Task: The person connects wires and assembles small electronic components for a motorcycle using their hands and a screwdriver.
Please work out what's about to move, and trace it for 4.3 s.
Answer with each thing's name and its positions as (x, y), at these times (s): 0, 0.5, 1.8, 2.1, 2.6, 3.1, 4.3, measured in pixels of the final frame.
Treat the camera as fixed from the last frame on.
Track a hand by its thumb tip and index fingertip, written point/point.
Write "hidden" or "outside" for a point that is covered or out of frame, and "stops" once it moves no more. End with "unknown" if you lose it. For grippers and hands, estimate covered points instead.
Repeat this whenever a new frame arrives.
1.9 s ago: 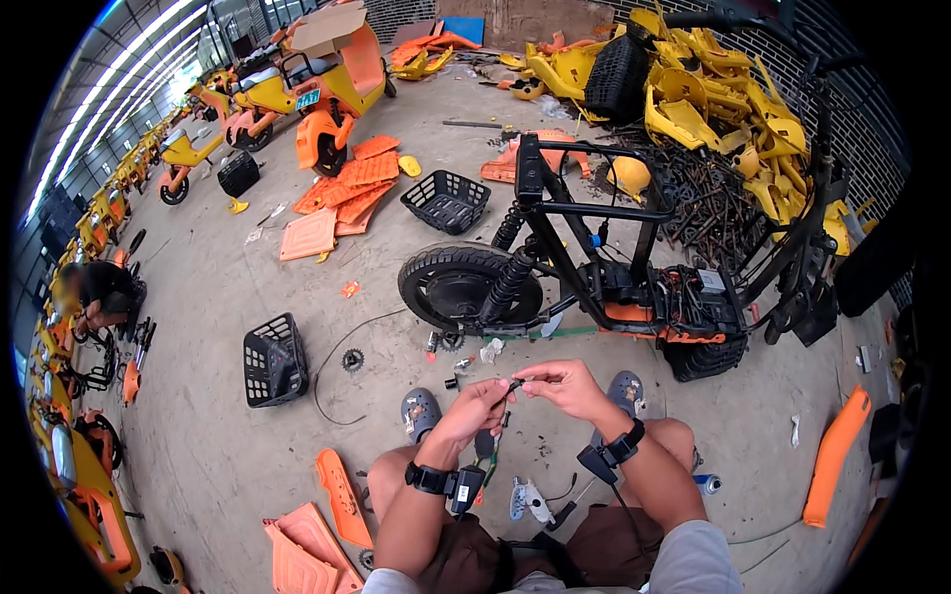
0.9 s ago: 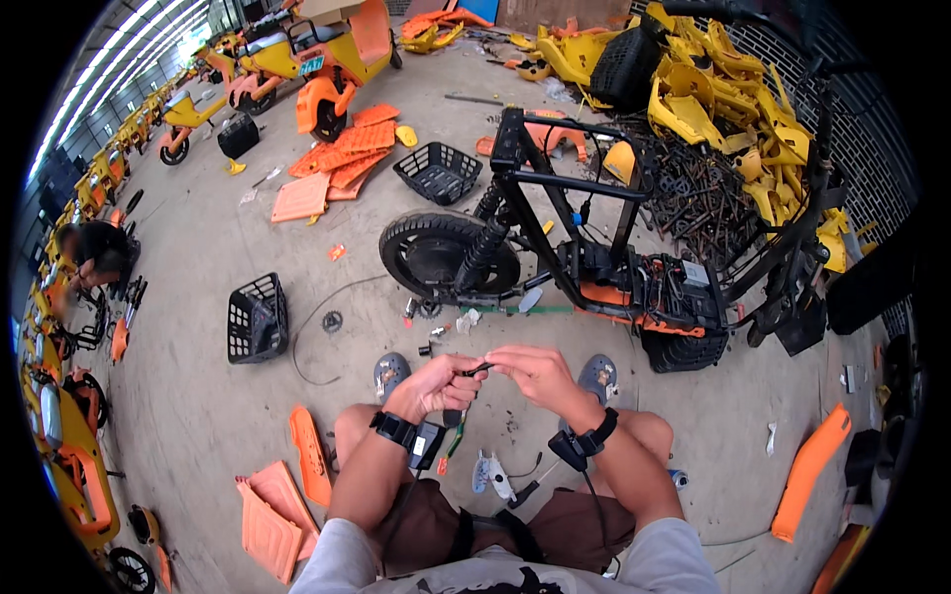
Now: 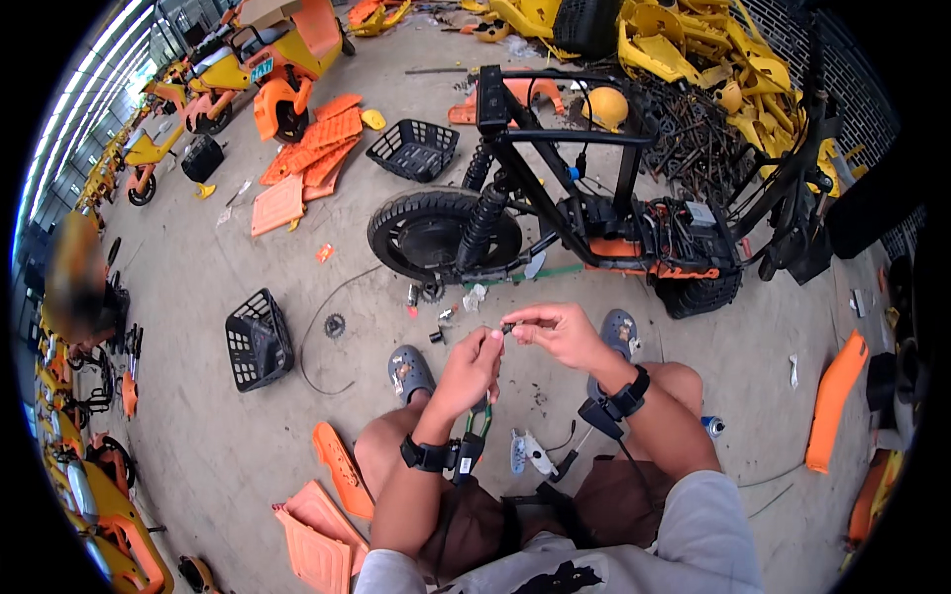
small black bolt-like part: (505, 328) (508, 338) (506, 329) (504, 336) (534, 332) (525, 336) (523, 334)
left hand: (498, 331)/(500, 353) (501, 328)/(496, 358) (496, 322)/(502, 353) (499, 325)/(504, 355) (525, 330)/(531, 352) (518, 335)/(522, 354) (528, 344)/(527, 341)
right hand: (516, 330)/(505, 320) (524, 335)/(516, 326) (518, 333)/(508, 320) (518, 336)/(511, 324) (541, 324)/(534, 328) (530, 319)/(519, 307) (529, 325)/(525, 319)

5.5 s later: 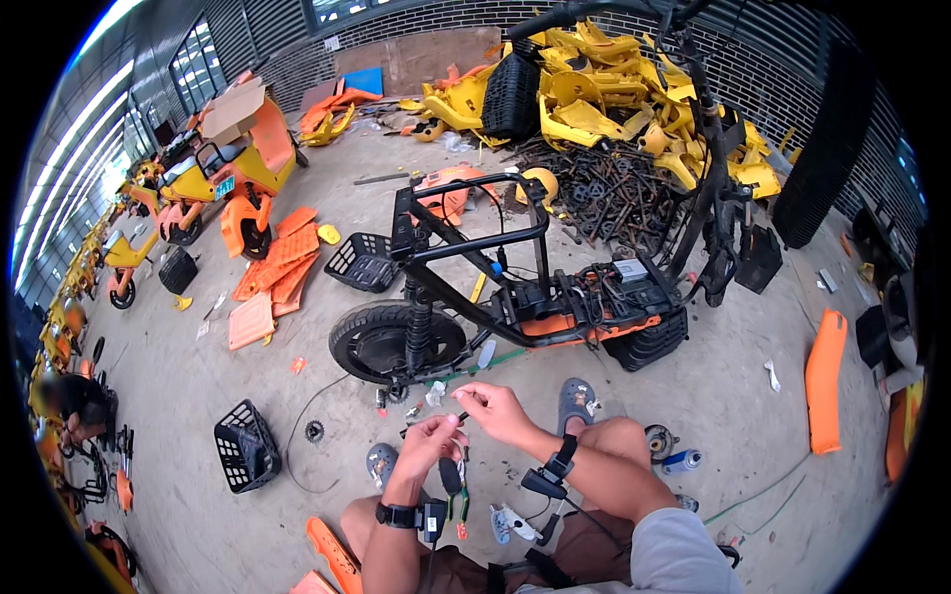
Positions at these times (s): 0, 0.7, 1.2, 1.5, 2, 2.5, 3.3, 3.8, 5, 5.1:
small black bolt-like part: (461, 419) (472, 418) (470, 412) (464, 415) (481, 413) (487, 413) (464, 411) (484, 411) (451, 410) (452, 409)
left hand: (451, 418)/(461, 426) (463, 422)/(469, 422) (458, 411)/(464, 416) (459, 418)/(465, 427) (475, 415)/(482, 427) (480, 420)/(480, 420) (451, 414)/(461, 418) (473, 410)/(477, 406) (453, 416)/(449, 414) (454, 416)/(450, 414)
right hand: (461, 397)/(457, 396) (472, 396)/(468, 392) (467, 393)/(463, 393) (464, 391)/(460, 394) (481, 389)/(477, 391) (484, 394)/(480, 399) (465, 395)/(460, 403) (482, 389)/(477, 395) (461, 401)/(459, 406) (461, 401)/(459, 405)

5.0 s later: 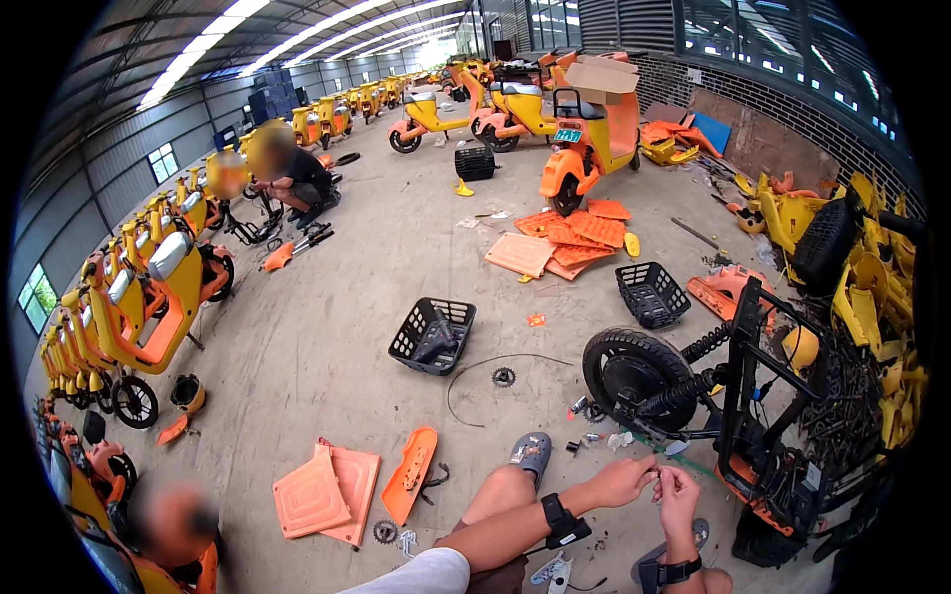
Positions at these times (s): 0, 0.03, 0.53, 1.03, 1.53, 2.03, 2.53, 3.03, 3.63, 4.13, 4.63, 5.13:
left hand: (653, 475)/(649, 471) (654, 475)/(650, 471) (664, 488)/(655, 483) (659, 481)/(649, 478) (647, 467)/(625, 482) (651, 479)/(635, 494) (654, 476)/(635, 486) (643, 476)/(623, 489) (649, 467)/(630, 481) (655, 471)/(631, 483) (645, 464)/(623, 477) (643, 465)/(623, 479)
right hand: (666, 470)/(658, 471) (667, 470)/(659, 471) (678, 478)/(671, 482) (669, 474)/(661, 474) (653, 485)/(664, 461) (657, 481)/(651, 480) (663, 492)/(673, 478) (648, 485)/(647, 479) (655, 488)/(666, 466) (660, 488)/(662, 474) (656, 480)/(653, 476) (658, 478)/(651, 475)

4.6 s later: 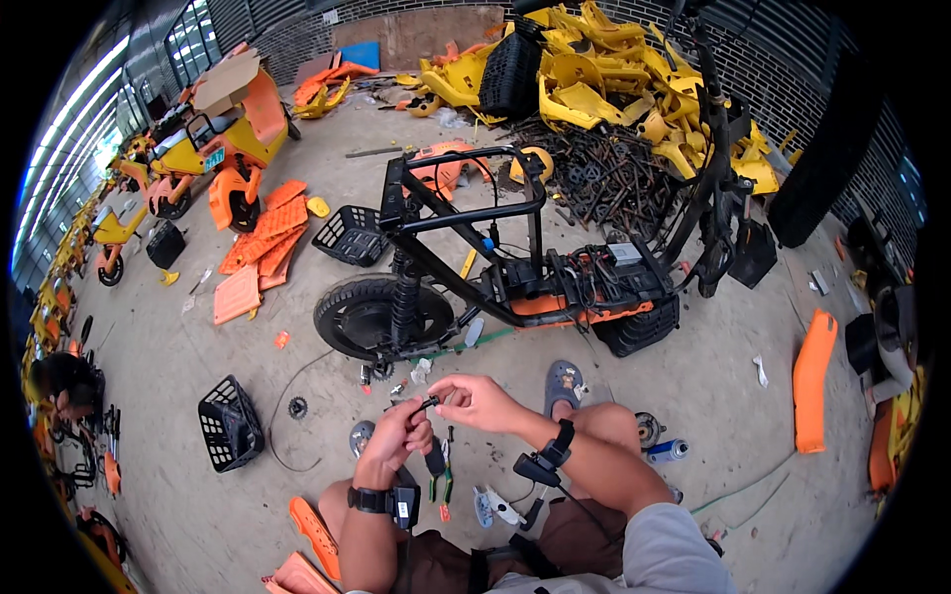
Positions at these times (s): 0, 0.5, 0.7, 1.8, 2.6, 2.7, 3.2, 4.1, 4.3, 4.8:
left hand: (418, 397)/(409, 424) (418, 398)/(412, 425) (425, 397)/(419, 423) (421, 400)/(412, 424) (431, 396)/(424, 420) (428, 395)/(426, 419) (421, 402)/(421, 402) (427, 391)/(439, 404) (429, 394)/(434, 397) (411, 391)/(424, 408)
right hand: (437, 403)/(435, 399) (437, 399)/(434, 399) (443, 403)/(440, 399) (438, 407)/(431, 396) (448, 404)/(442, 398) (447, 407)/(439, 397) (437, 398)/(430, 389) (455, 391)/(447, 380) (453, 388)/(446, 379) (440, 392)/(433, 383)

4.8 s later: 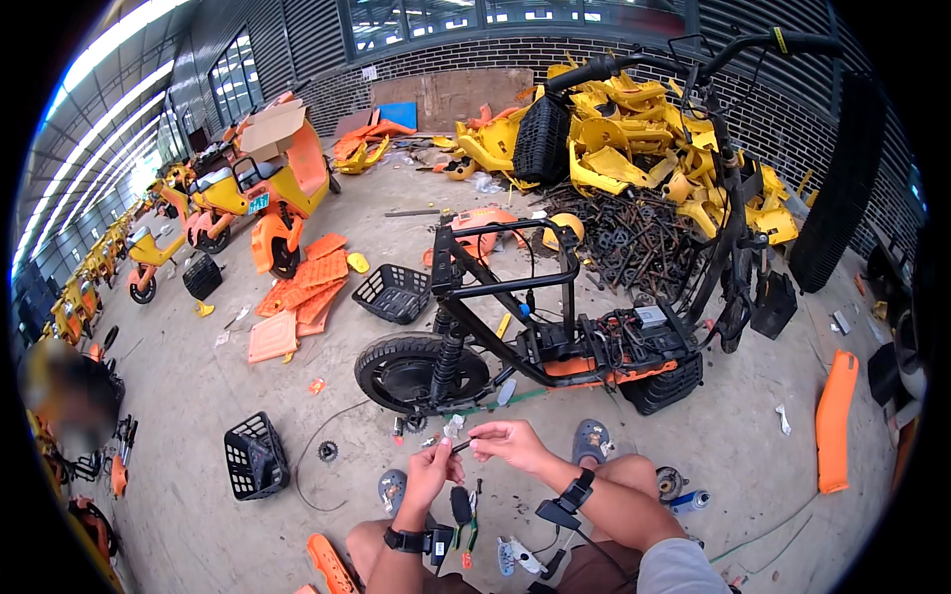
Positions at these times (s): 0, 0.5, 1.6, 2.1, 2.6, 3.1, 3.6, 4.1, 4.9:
small black bolt-like part: (461, 447) (472, 443) (479, 439) (470, 445) (468, 444) (470, 442) (465, 437) (470, 438) (470, 449)
left hand: (448, 441)/(458, 457) (460, 437)/(473, 456) (472, 445)/(474, 444) (471, 451)/(461, 441) (468, 451)/(456, 436) (468, 449)/(459, 435) (462, 443)/(455, 433) (461, 441)/(457, 439) (452, 437)/(460, 464)
right hand: (476, 442)/(470, 435) (487, 439)/(481, 431) (491, 425)/(480, 434) (489, 430)/(478, 436) (484, 434)/(476, 438) (483, 435)/(475, 440) (484, 437)/(475, 432) (481, 444)/(475, 435) (483, 454)/(475, 439)

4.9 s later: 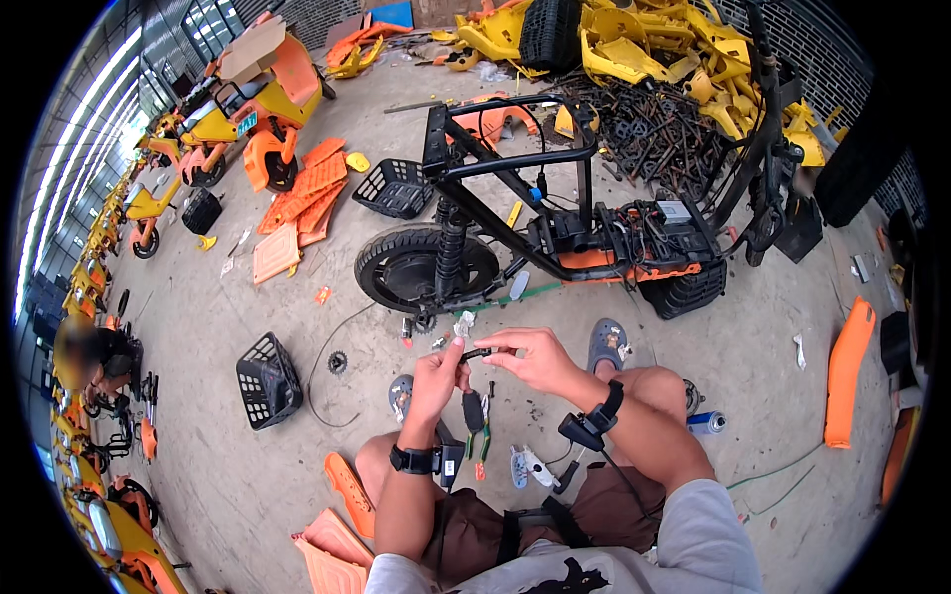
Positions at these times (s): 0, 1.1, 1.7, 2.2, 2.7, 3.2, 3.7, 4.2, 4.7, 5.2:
left hand: (457, 340)/(468, 371) (467, 351)/(467, 340) (470, 352)/(470, 339) (461, 342)/(469, 347) (463, 342)/(471, 355) (476, 350)/(479, 347) (473, 349)/(475, 344) (474, 350)/(473, 341) (480, 352)/(479, 344) (483, 352)/(482, 343)
right hand: (491, 361)/(482, 343) (492, 338)/(484, 325) (496, 334)/(486, 334) (491, 348)/(483, 338) (491, 339)/(484, 341) (500, 323)/(492, 339) (495, 335)/(483, 327) stops

